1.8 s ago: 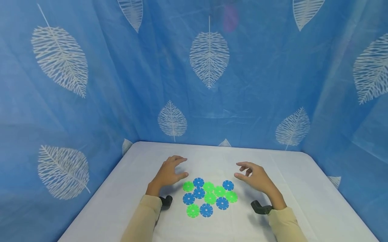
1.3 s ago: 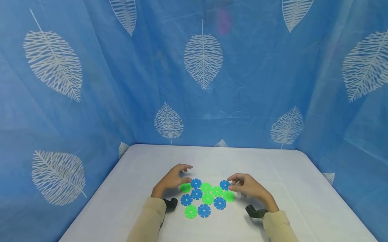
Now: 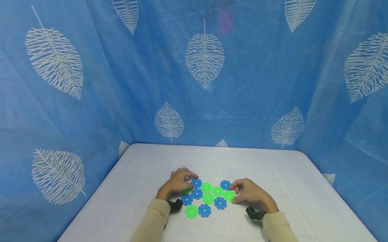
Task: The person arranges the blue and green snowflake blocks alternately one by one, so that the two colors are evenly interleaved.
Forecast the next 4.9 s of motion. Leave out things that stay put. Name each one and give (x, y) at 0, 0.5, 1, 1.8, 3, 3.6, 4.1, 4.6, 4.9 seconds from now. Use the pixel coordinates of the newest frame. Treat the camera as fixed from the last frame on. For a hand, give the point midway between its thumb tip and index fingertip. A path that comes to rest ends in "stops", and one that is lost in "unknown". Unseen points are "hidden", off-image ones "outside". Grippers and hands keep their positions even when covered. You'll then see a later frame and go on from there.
blue snowflake block: (196, 183) (196, 184) (197, 183) (196, 181) (167, 166) (159, 171) stops
left hand: (197, 184) (196, 184) (197, 183) (196, 181) (167, 166) (159, 171) stops

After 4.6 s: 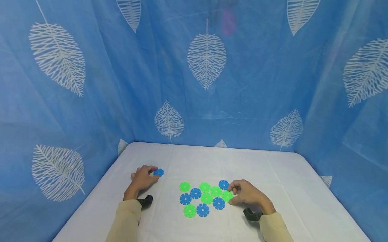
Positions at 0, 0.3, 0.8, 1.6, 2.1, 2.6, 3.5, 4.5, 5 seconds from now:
green snowflake block: (227, 196) (227, 196) (227, 196) (227, 196) (223, 190) (205, 170) (178, 163) (169, 173) (169, 174)
right hand: (231, 198) (232, 199) (230, 200) (228, 199) (224, 193) (206, 173) (179, 166) (170, 175) (170, 176)

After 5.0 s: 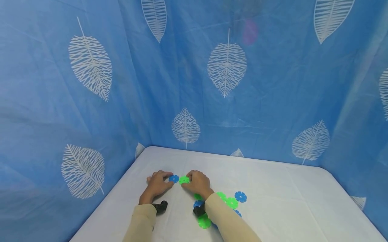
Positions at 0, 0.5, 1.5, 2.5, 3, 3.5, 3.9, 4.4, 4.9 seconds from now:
right hand: (185, 182) (185, 182) (203, 170) (241, 175) (244, 185) (242, 195) (242, 197) stops

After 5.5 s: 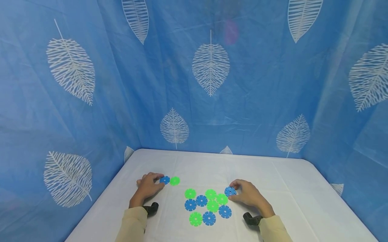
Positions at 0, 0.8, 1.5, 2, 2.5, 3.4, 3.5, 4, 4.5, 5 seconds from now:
blue snowflake block: (230, 192) (231, 191) (226, 184) (215, 175) (200, 171) (187, 175) (187, 176) (186, 180) stops
right hand: (231, 194) (232, 193) (226, 186) (216, 177) (201, 173) (187, 176) (187, 178) (186, 182) stops

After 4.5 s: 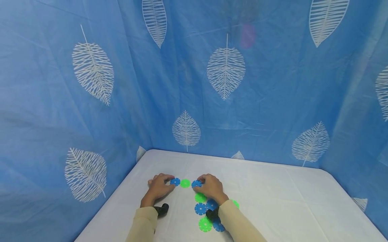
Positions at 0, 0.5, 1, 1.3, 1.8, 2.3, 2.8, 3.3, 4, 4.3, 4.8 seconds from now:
right hand: (197, 186) (196, 186) (197, 184) (200, 181) (214, 175) (225, 175) (235, 183) (239, 191) (237, 199) (236, 203) (237, 207)

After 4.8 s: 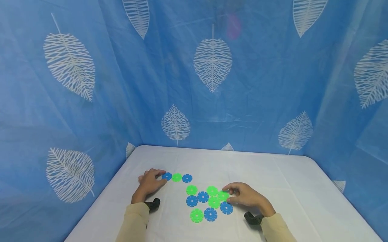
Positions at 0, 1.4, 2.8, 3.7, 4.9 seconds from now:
green snowflake block: (224, 196) (224, 196) (223, 196) (225, 192) (217, 172)
right hand: (227, 197) (225, 197) (225, 196) (228, 193) (221, 173)

